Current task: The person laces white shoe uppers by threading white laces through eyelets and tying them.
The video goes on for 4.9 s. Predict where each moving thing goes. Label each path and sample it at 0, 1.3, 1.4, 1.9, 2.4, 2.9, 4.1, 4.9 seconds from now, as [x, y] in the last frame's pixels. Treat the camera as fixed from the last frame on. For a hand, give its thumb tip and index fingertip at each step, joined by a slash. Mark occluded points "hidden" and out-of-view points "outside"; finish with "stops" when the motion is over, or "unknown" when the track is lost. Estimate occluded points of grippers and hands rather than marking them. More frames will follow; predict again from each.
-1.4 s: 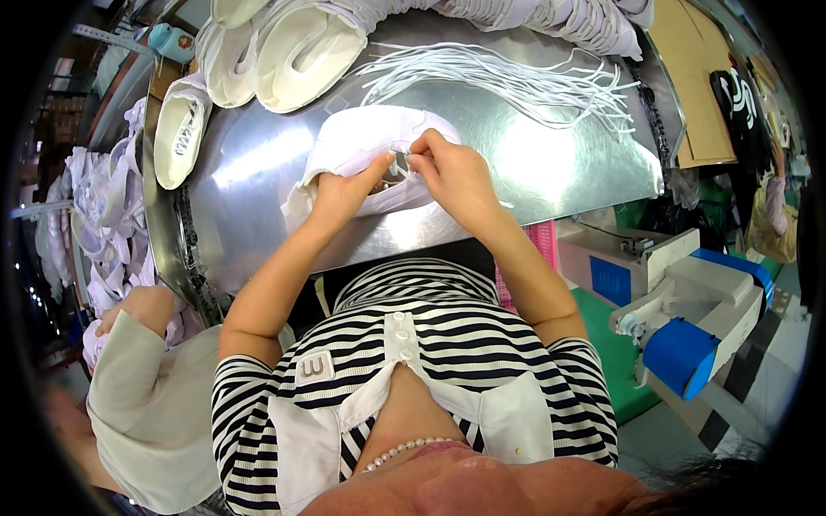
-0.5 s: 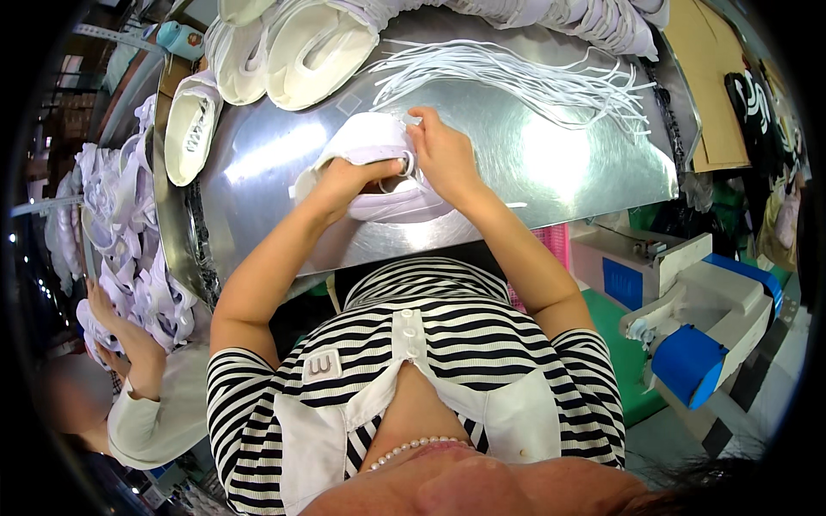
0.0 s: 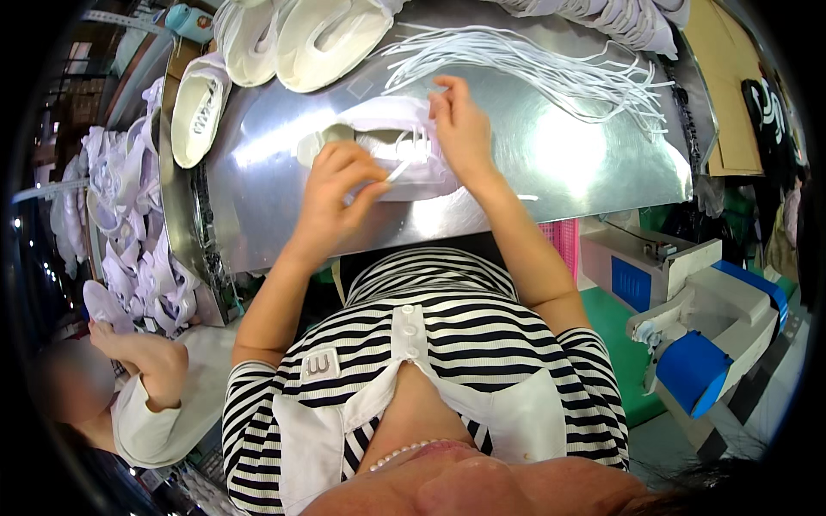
white and lilac shoe upper: [385, 148] [384, 145] [394, 139] [386, 149] [381, 157] [379, 168] [374, 162] [344, 132]
white shoelace: [410, 152] [414, 159] [387, 163] [402, 178] [410, 172] [411, 172] [396, 159] [359, 123]
small metal lacing hook: hidden [456, 173] [399, 165] [419, 163] [426, 132] hidden hidden hidden
left hand: [374, 183]/[370, 173] [395, 182]/[385, 175] [401, 184]/[391, 179] [401, 198]/[392, 192] [399, 192]/[388, 163] [398, 163]/[382, 150] [365, 166]/[363, 145] [369, 148]/[363, 141]
right hand: [433, 99]/[437, 87] [436, 184]/[439, 167] [404, 164]/[401, 151] [410, 177]/[405, 163] [433, 114]/[430, 102] [408, 151]/[410, 136] [434, 157]/[444, 139] [415, 222]/[409, 222]

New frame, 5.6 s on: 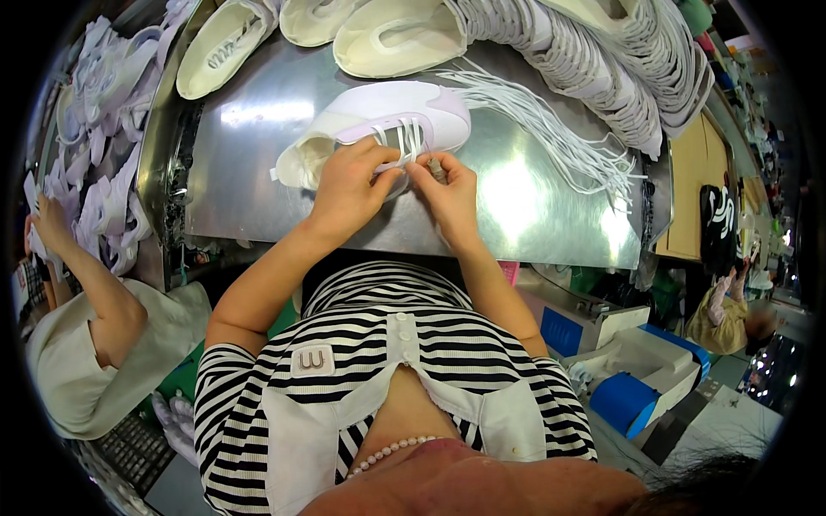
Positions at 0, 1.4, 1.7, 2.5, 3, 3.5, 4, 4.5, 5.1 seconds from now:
white and lilac shoe upper: [374, 132] [393, 151] [393, 151] [385, 150] [385, 158] [414, 169] [392, 178] stops
white shoelace: [403, 142] [429, 157] [424, 159] [413, 178] [414, 201] [450, 185] [417, 185] stops
small metal lacing hook: [436, 168] [448, 173] [440, 195] [496, 192] [420, 169] [605, 113] [442, 152] hidden hidden
left hand: [397, 173]/[395, 159] [411, 183]/[396, 173] [412, 183]/[395, 172] [395, 190]/[388, 181] [398, 198]/[399, 190] [411, 209]/[416, 197] [411, 170]/[392, 139] [407, 182]/[393, 151] [403, 168]/[398, 148]
right hand: [410, 167]/[414, 166] [432, 180]/[444, 165] [430, 198]/[442, 185] [474, 190]/[479, 174] [415, 179]/[415, 166] [572, 106]/[576, 99] [420, 157]/[424, 150] [432, 178]/[436, 173] [433, 177]/[438, 171]

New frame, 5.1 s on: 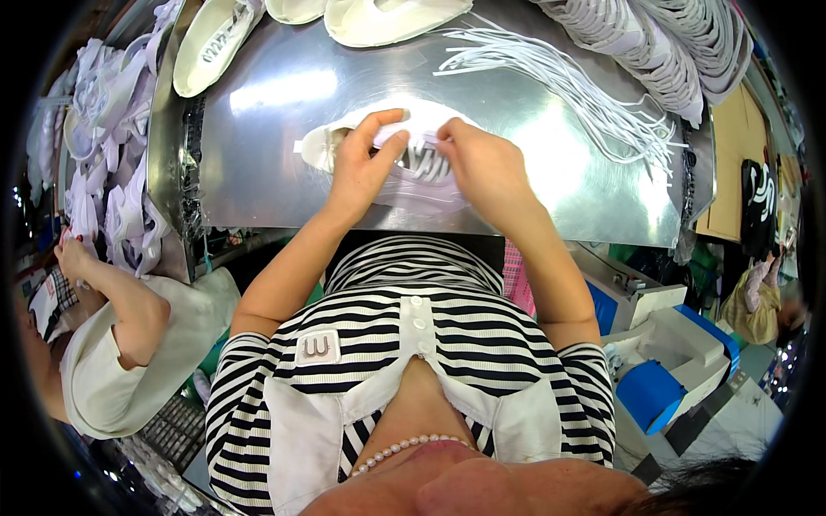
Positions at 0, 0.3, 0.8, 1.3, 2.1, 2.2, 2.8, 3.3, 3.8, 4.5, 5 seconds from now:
white and lilac shoe upper: [394, 152] [401, 159] [401, 151] [398, 152] [396, 156] [412, 145] [406, 136] [404, 140] [399, 141] [406, 151] [407, 175]
white shoelace: [426, 163] [431, 163] [428, 163] [422, 161] [414, 151] [430, 143] [421, 140] [426, 140] [424, 139] [440, 153] [435, 179]
small metal lacing hook: hidden hidden hidden [454, 127] [432, 155] [438, 177] [480, 196] [448, 151] [438, 177] [491, 134] [473, 129]
left hand: [408, 141]/[403, 119] [412, 136]/[401, 115] [408, 152]/[399, 114] [399, 164]/[402, 122] [409, 135]/[411, 110] [410, 124]/[414, 103] [395, 155]/[392, 113] [404, 167]/[400, 147] [408, 164]/[397, 147] [411, 185]/[416, 167] [398, 189]/[409, 181]
right hand: [443, 148]/[448, 141] [461, 153]/[457, 143] [440, 131]/[439, 122] [440, 130]/[442, 116] [426, 153]/[416, 142] [420, 175]/[411, 166] [443, 191]/[441, 181] [416, 153]/[419, 160] [427, 179]/[437, 174] [468, 148]/[469, 143] [450, 126]/[458, 115]

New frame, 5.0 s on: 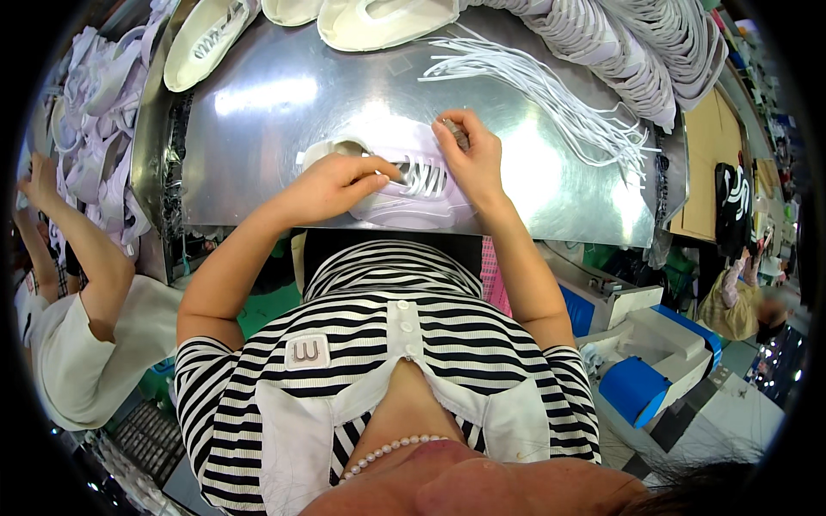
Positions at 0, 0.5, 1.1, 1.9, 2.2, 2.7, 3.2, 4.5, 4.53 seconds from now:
white and lilac shoe upper: [394, 172] [396, 194] [402, 192] [406, 161] [359, 170] [198, 48] [210, 37] stops
white shoelace: [421, 177] [418, 193] [404, 197] [425, 166] [390, 164] [197, 70] [209, 43] stops
white and lilac shoe upper: [385, 21] [385, 21] [385, 21] [385, 21] [385, 21] [385, 21] [388, 7] [367, 134] [366, 133]
white shoelace: hidden hidden hidden hidden hidden [481, 62] [455, 100] [393, 164] [392, 162]
small metal lacing hook: [457, 133] [441, 167] [421, 183] [489, 134] [437, 126] [493, 64] [405, 101] [416, 115] [416, 117]
left hand: [383, 187]/[393, 181] [389, 199]/[387, 210] [394, 238]/[361, 215] [354, 184]/[328, 150] [334, 164]/[343, 143] [249, 35]/[238, 29] [330, 34]/[312, 27] [377, 98]/[399, 118] [380, 100]/[404, 118]
right hand: [435, 129]/[442, 119] [431, 173]/[431, 158] [422, 186]/[424, 180] [476, 135]/[471, 132] [429, 127]/[422, 124] [476, 78]/[475, 64] [388, 106]/[386, 99] [395, 114]/[392, 119] [397, 117]/[394, 121]

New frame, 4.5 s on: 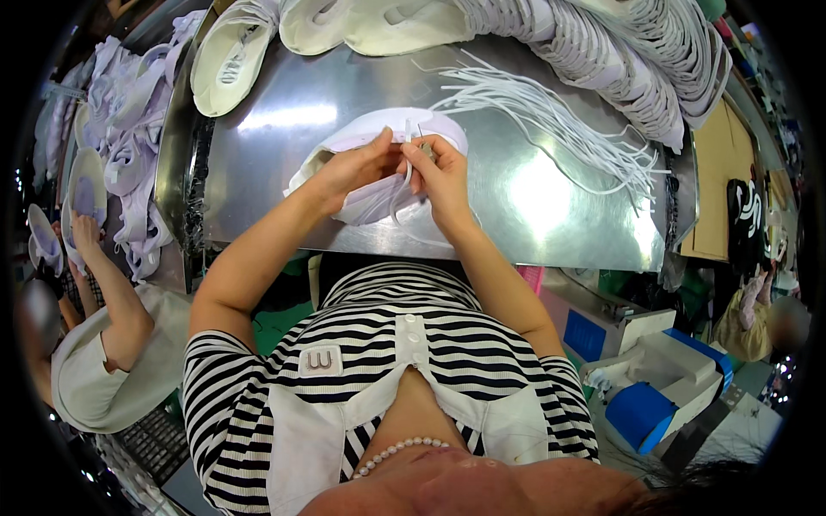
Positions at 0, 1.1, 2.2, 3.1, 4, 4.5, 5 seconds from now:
white and lilac shoe upper: [378, 163] [381, 158] [362, 143] [359, 76] [395, 154] [405, 151] [415, 151]
white shoelace: [403, 191] [400, 207] [412, 238] [399, 144] [434, 193] [442, 191] [445, 166]
small metal lacing hook: [426, 147] hidden [460, 137] [433, 205] [468, 136] hidden hidden
left hand: [392, 130]/[416, 148] [409, 167]/[411, 168] [379, 152]/[377, 134] [360, 121]/[359, 99] [421, 168]/[419, 158] [435, 162]/[423, 158] [425, 167]/[423, 153]
right hand: [408, 147]/[405, 151] [432, 175]/[435, 173] [418, 150]/[439, 135] [411, 209]/[418, 203] [452, 140]/[441, 145] [456, 168]/[456, 171] [449, 178]/[453, 176]

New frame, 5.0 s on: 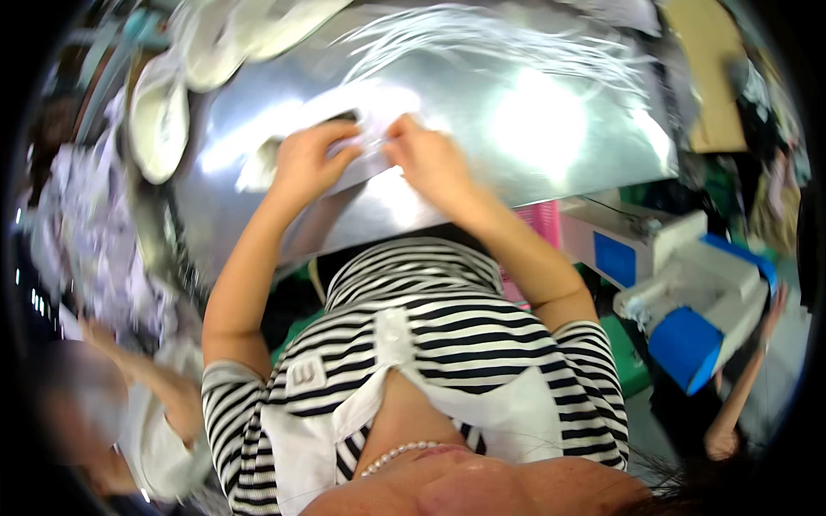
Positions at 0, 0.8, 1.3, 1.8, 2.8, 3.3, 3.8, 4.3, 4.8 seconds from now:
white and lilac shoe upper: [342, 135] [353, 142] [348, 162] [354, 157] [355, 157] [387, 140] [390, 131] [391, 131] [374, 153]
white shoelace: [381, 135] [398, 152] [394, 189] [402, 205] [404, 204] [247, 134] [408, 134] [375, 107] [391, 127]
small metal lacing hook: hidden [466, 103] [410, 110] [452, 123] [453, 131] [493, 124] [495, 112] [400, 118] [419, 112]
left hand: [357, 147]/[353, 133] [341, 170]/[345, 155] [340, 160]/[351, 167] [350, 148]/[357, 149] [344, 156]/[345, 158] [140, 158]/[141, 158] [338, 114]/[332, 112] [368, 116]/[365, 113] [368, 103]/[371, 141]
right hand: [390, 146]/[395, 142] [436, 117]/[457, 93] [375, 142]/[403, 96] [412, 129]/[434, 108] [421, 141]/[435, 123] [463, 124]/[472, 110] [459, 112]/[470, 96] [378, 125]/[386, 116] [397, 109]/[400, 105]

